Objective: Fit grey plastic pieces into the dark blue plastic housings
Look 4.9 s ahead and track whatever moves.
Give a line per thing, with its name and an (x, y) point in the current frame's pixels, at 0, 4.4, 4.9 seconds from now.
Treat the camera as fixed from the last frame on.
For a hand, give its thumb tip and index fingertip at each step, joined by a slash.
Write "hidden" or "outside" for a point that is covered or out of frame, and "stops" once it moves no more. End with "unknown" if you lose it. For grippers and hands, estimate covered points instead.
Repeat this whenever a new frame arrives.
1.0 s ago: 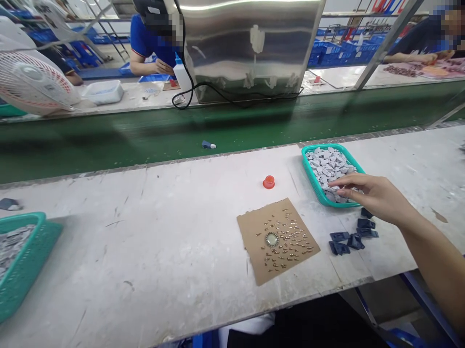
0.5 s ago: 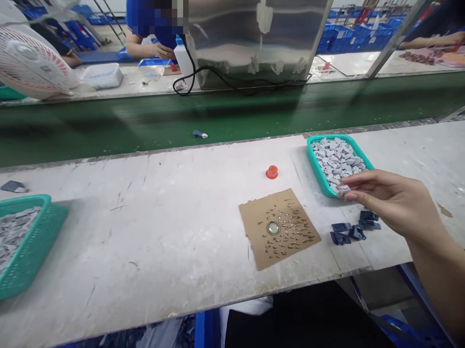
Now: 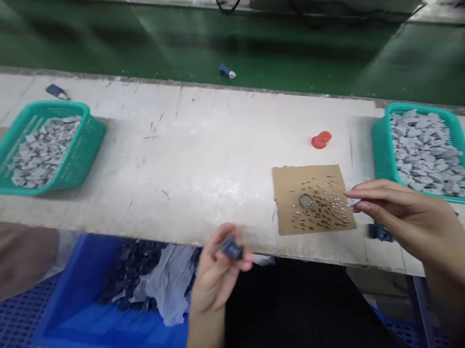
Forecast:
small grey plastic piece: (354, 202) (294, 38) (294, 38)
dark blue plastic housing: (232, 249) (284, 34) (284, 34)
right hand: (357, 203)/(348, 197) (388, 129)/(388, 129) (404, 169)/(393, 166)

